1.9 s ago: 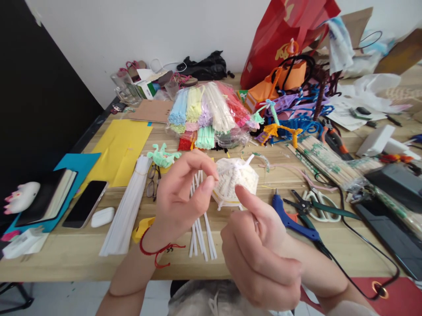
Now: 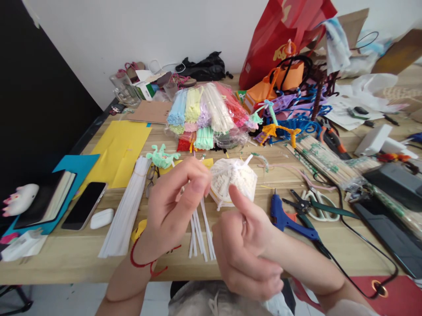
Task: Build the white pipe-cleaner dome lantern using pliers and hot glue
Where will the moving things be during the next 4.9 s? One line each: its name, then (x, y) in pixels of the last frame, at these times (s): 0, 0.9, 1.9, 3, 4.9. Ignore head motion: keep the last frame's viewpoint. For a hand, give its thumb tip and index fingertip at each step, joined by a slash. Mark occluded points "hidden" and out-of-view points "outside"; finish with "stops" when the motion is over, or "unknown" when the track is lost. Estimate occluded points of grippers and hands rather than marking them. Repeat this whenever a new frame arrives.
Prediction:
left hand: (207, 179)/(206, 201) (216, 197)/(223, 196) (214, 200)/(223, 202) (214, 205)/(222, 207) (223, 217)/(228, 212)
right hand: (227, 179)/(279, 267) (224, 178)/(230, 231) (219, 194)/(210, 226) (221, 193)/(206, 226) (250, 156)/(199, 158)

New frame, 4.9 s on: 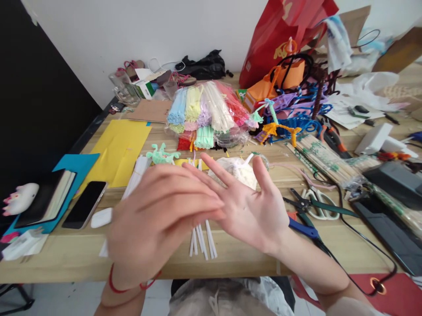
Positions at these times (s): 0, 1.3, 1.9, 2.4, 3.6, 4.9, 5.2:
left hand: (225, 216)/(230, 211) (222, 211)/(215, 208) (206, 191)/(226, 181) (212, 184)/(226, 181) (213, 180)/(225, 178) (211, 181)/(211, 182) (205, 177)/(224, 174)
right hand: (251, 154)/(200, 157) (247, 192)/(242, 188) (239, 199)/(217, 185) (233, 214)/(213, 184) (227, 210)/(211, 183) (231, 193)/(212, 180) (228, 196)/(212, 177)

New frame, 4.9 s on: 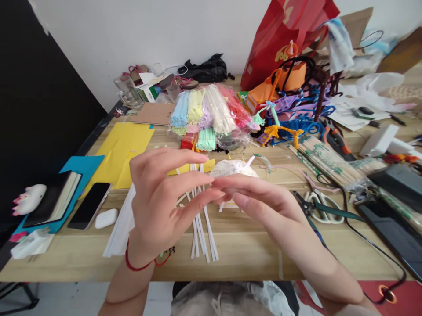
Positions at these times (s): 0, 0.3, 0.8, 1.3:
left hand: (212, 184)/(212, 185) (206, 180)/(225, 177) (185, 175)/(192, 191) (216, 189)/(217, 185)
right hand: (232, 196)/(213, 183) (229, 199)/(213, 180) (235, 194)/(210, 184) (240, 185)/(215, 185)

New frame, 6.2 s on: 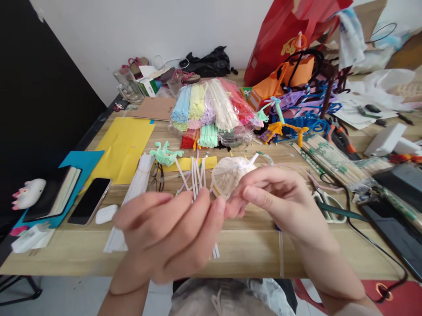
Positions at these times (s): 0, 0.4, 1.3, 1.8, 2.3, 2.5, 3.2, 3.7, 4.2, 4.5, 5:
white pipe cleaner: (187, 188) (187, 188) hidden hidden hidden hidden hidden (190, 197) (191, 209) (227, 209) (220, 181)
left hand: (206, 200)/(219, 201) (232, 188)/(243, 180) (223, 194)/(234, 191) (221, 188)/(230, 193) (227, 194)/(251, 193) (230, 197)/(256, 192) (222, 176)/(232, 175) (188, 168)/(181, 174) (185, 147)/(179, 162) (191, 149)/(193, 159) (178, 133)/(187, 133)
right hand: (241, 196)/(243, 199) (244, 170)/(307, 261) (226, 183)/(268, 265) (222, 186)/(233, 265) (231, 191)/(260, 287) (240, 186)/(271, 289) (230, 177)/(219, 211) (296, 131)/(291, 128) (238, 198)/(210, 184) (226, 213)/(212, 205) (226, 205)/(231, 214)

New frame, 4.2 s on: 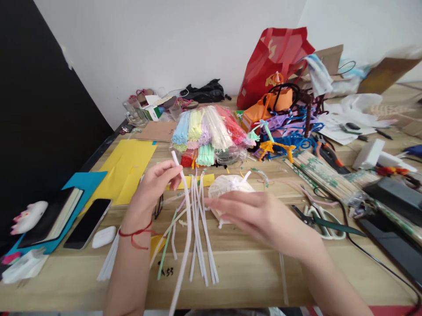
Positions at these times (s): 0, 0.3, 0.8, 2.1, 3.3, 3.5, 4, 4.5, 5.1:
white pipe cleaner: (189, 226) (221, 225) (214, 198) (222, 216) (250, 239) (252, 242) (251, 240) (254, 246) (233, 236)
left hand: (184, 168)/(178, 182) (189, 171)/(190, 180) (177, 158)/(185, 158) (205, 190)/(192, 180) (219, 194)/(211, 194) (218, 193)/(222, 187) (220, 198)/(231, 193) (218, 202)/(234, 191) (232, 200)/(243, 191)
right hand: (230, 214)/(205, 201) (220, 229)/(208, 222) (219, 221)/(226, 231) (229, 217)/(235, 234) (219, 201)/(211, 210) (221, 200)/(218, 215) (226, 196)/(225, 216) (230, 193)/(220, 210) (237, 190)/(219, 203)

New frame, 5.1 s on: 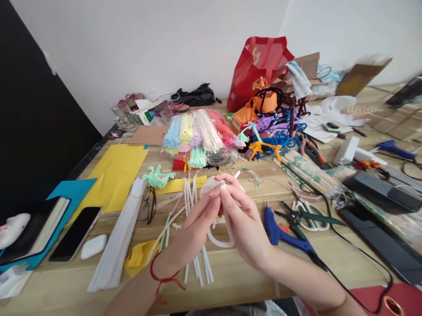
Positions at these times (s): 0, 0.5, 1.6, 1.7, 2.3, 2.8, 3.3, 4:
white pipe cleaner: (221, 233) (222, 194) (250, 187) (246, 191) (251, 182) (271, 179) (240, 180) (249, 181)
left hand: (219, 198)/(231, 190) (223, 200)/(225, 216) (231, 205)/(223, 232) (230, 204)/(232, 235) (234, 202)/(220, 223) (238, 203)/(256, 228) (229, 195)/(217, 217) (234, 199)/(238, 215)
right hand: (223, 189)/(208, 202) (223, 188)/(210, 197) (279, 155)/(274, 156) (269, 160)/(264, 162) (275, 152)/(271, 153) (305, 142)/(304, 147) (262, 156)/(255, 160) (274, 155)/(267, 156)

